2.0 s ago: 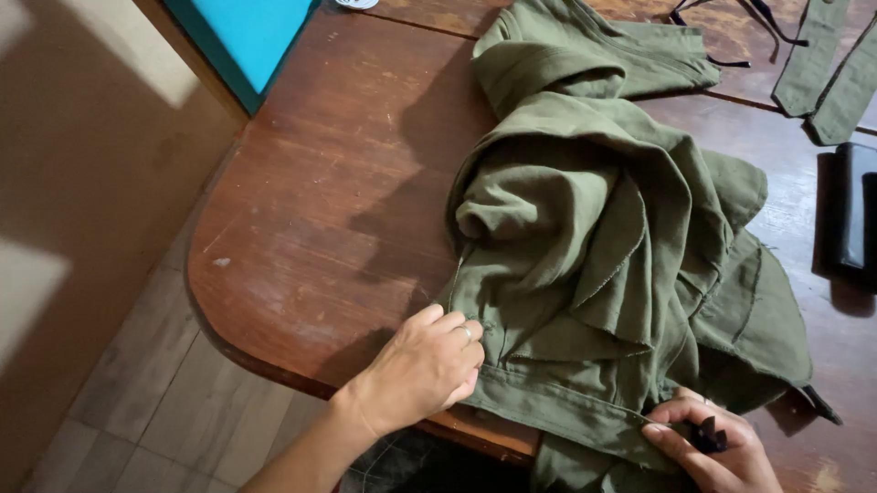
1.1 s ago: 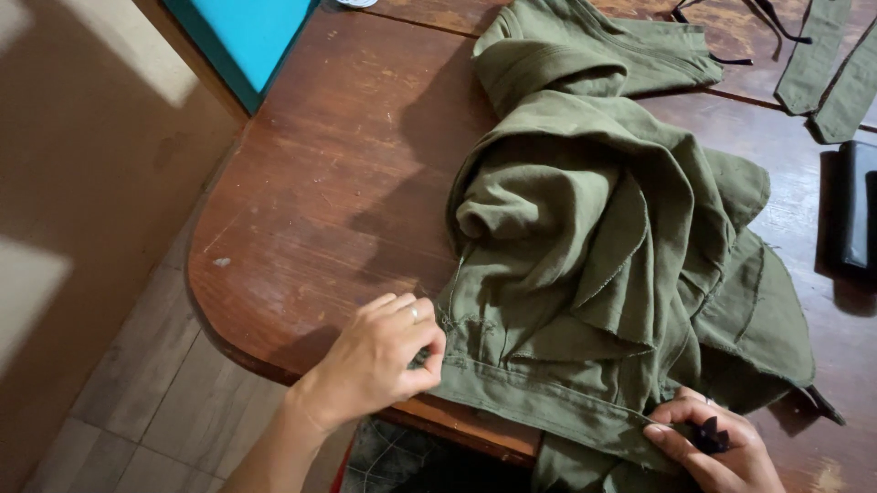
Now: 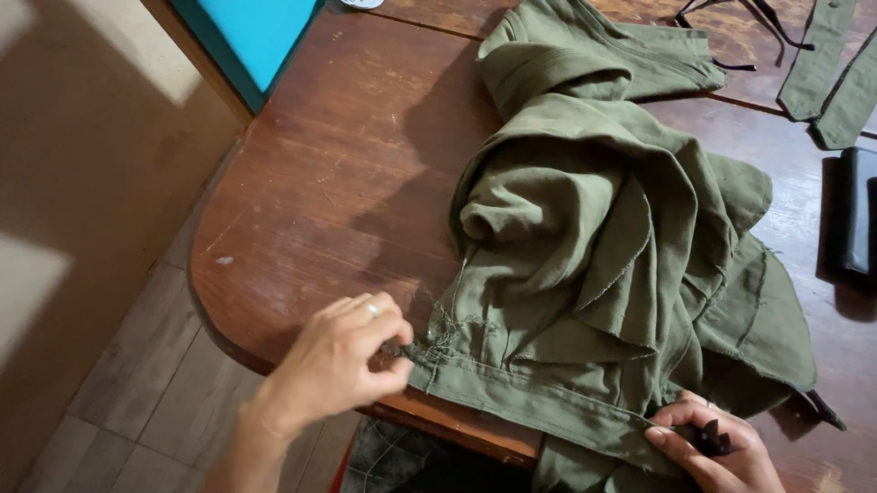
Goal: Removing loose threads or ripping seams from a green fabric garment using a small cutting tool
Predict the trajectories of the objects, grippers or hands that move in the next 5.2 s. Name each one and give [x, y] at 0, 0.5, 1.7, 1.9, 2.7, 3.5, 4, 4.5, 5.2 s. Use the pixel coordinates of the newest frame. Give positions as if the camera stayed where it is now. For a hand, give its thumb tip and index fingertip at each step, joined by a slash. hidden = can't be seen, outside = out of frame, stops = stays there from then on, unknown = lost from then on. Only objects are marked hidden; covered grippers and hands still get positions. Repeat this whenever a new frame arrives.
olive green garment: [618, 263] [618, 261] [620, 261] [619, 260] [608, 260] [602, 252] stops
small thread snips: [710, 438] [710, 438] [709, 438] [709, 437] [447, 420] [455, 423] [456, 421] [463, 415] [472, 406]
clump of green threads: [433, 333] [434, 332] [397, 326] [393, 318] [412, 324] [407, 314] [334, 276] [320, 262] [320, 262]
left hand: [401, 355]/[400, 346] [416, 352]/[411, 362] [377, 301]/[369, 317] [365, 294]/[356, 310] [406, 328]/[395, 316] [392, 287]/[381, 316] [325, 267]/[327, 273] [303, 251]/[298, 223] [423, 371]/[394, 344]
right hand: [651, 434]/[657, 433] [655, 433]/[660, 431] [651, 433]/[654, 435] [651, 432]/[657, 431] [435, 423]/[418, 369] [429, 403]/[422, 372] [431, 403]/[423, 369] [435, 400]/[426, 360] [436, 395]/[441, 364]

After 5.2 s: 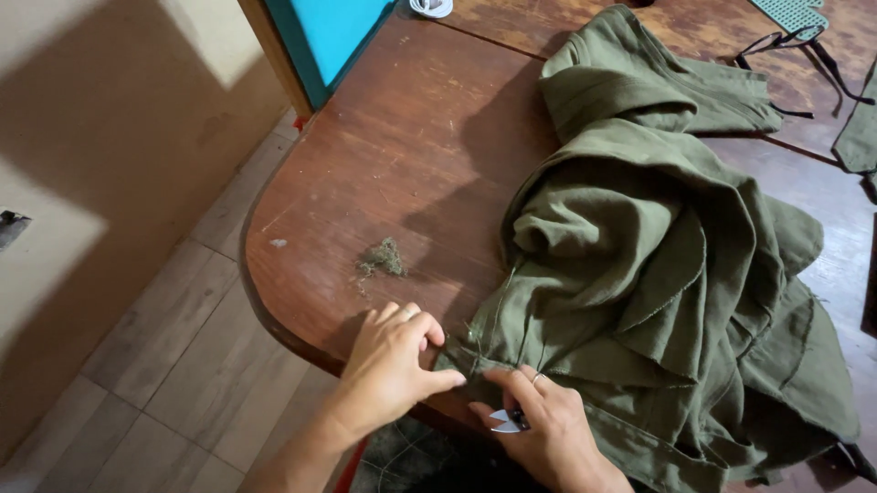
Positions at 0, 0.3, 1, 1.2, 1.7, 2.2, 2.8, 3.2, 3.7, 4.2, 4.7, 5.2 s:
small thread snips: [513, 420] [523, 421] [516, 427] [516, 426] [530, 430] [498, 421] [496, 422] [497, 423] [493, 422] [492, 425] [488, 422] [486, 421]
left hand: [463, 379]/[437, 349] [458, 355]/[436, 354] [449, 360]/[446, 365] [449, 365]/[450, 373] [448, 373]/[449, 378] [448, 381]/[450, 384] [448, 388]/[450, 391] [448, 391]/[451, 392] [447, 390]/[449, 394] [437, 393]/[438, 396] [438, 396]/[440, 399] [432, 400]/[432, 400]
right hand: [475, 404]/[486, 374] [481, 399]/[490, 400] [480, 400]/[482, 381] [480, 400]/[483, 379] [504, 423]/[513, 440] [487, 392]/[480, 429] [483, 392]/[482, 429] [484, 393]/[484, 431] [479, 392]/[482, 429] [478, 396]/[479, 432] stops

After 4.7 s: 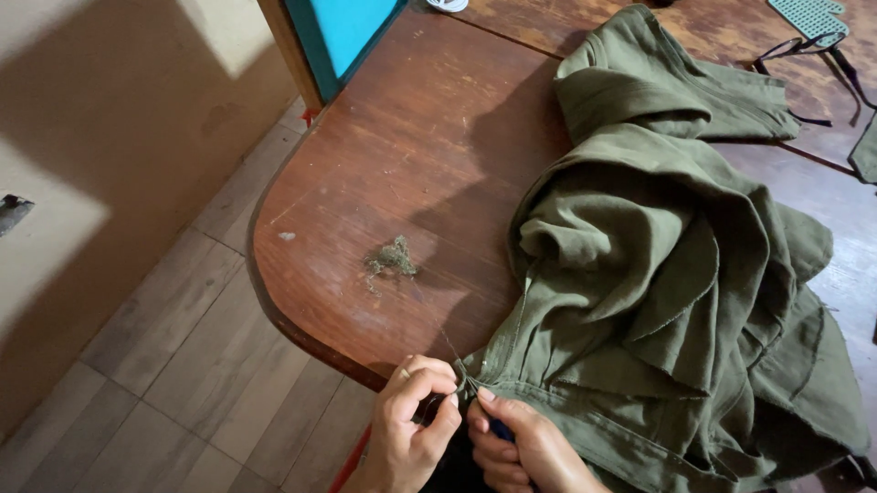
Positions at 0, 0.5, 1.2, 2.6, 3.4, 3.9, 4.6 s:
left hand: [450, 396]/[451, 399] [443, 400]/[443, 400] [438, 403]/[439, 406] [438, 404]/[441, 405] [438, 407]/[440, 408] [453, 382]/[444, 395] [448, 377]/[443, 395]

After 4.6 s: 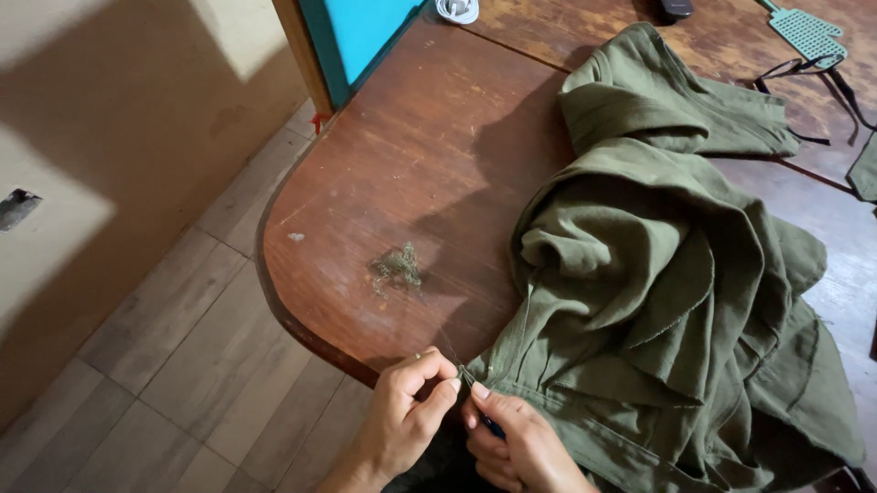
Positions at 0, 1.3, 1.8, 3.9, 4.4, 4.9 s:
olive green garment: [674, 300] [677, 303] [675, 300] [692, 304] [700, 308] [706, 308]
small thread snips: [489, 420] [491, 420] [491, 421] [641, 469] [658, 407] [606, 390]
left hand: [454, 380]/[448, 396] [450, 383]/[440, 402] [455, 391]/[444, 409] [567, 385]/[553, 378] [513, 393]/[504, 369] [534, 358]/[531, 372]
right hand: [474, 385]/[471, 425] [477, 385]/[469, 423] [476, 388]/[473, 428] [627, 433]/[614, 434] [616, 422]/[637, 362] [571, 378]/[567, 379]

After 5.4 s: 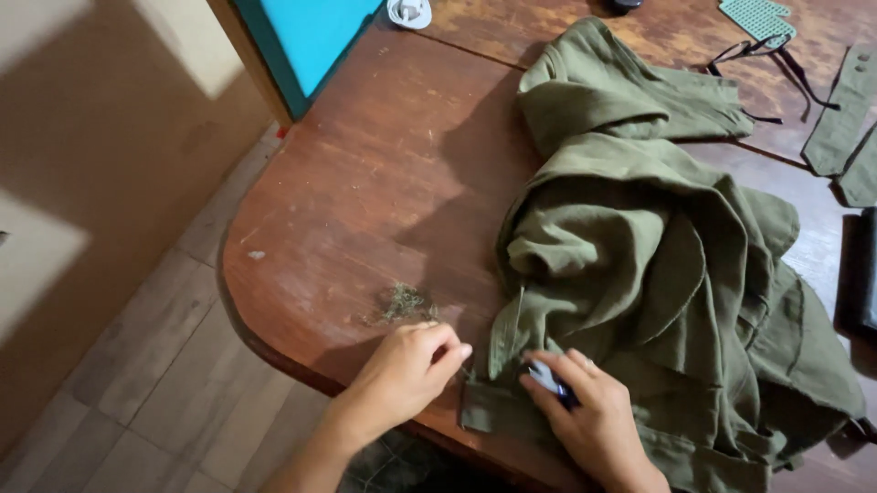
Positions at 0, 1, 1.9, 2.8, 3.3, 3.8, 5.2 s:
small thread snips: [552, 383] [506, 460] [505, 461] [508, 458] [532, 441] [529, 430] [510, 438]
left hand: [467, 349]/[451, 361] [468, 372]/[463, 377] [464, 360]/[463, 371] [484, 400]/[459, 415] [479, 415]/[458, 430] [487, 427]/[469, 434] [463, 370]/[451, 387]
right hand: [523, 387]/[525, 360] [508, 425]/[479, 408] [502, 435]/[479, 405] [483, 435]/[481, 423] [496, 419]/[496, 415] [491, 416]/[494, 402] [472, 426]/[480, 400]

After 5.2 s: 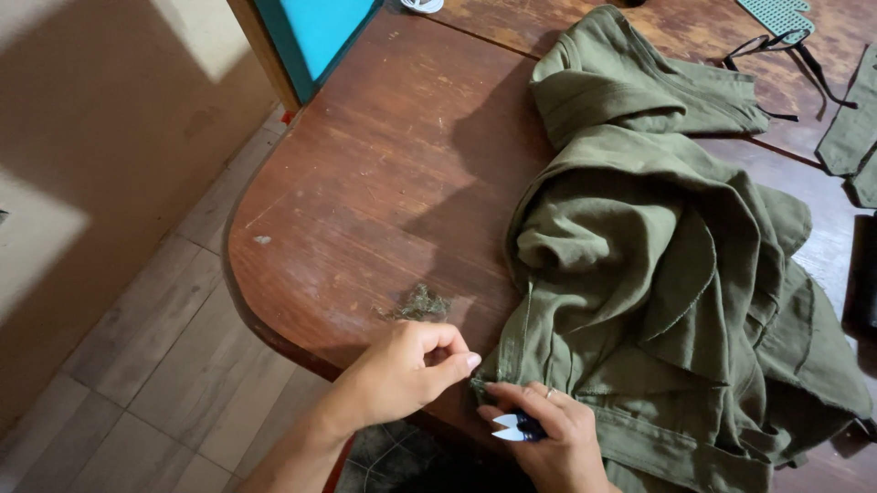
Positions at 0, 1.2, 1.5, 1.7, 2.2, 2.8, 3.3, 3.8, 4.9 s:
small thread snips: [518, 427] [509, 432] [509, 430] [515, 426] [504, 417] [504, 421] [526, 417] [555, 409] [542, 388]
left hand: [474, 358]/[461, 375] [456, 342]/[478, 345] [467, 366]/[460, 370] [477, 385]/[469, 388] [470, 355]/[460, 361] [462, 348]/[444, 354] [475, 345]/[477, 349] [531, 436]/[463, 414] [471, 395]/[456, 407]
right hand: [480, 415]/[489, 389] [475, 414]/[480, 402] [475, 411]/[482, 401] [478, 409]/[491, 390] [473, 407]/[486, 387] [474, 405]/[485, 394] [497, 401]/[497, 395] [524, 389]/[514, 388] [516, 371]/[514, 386]

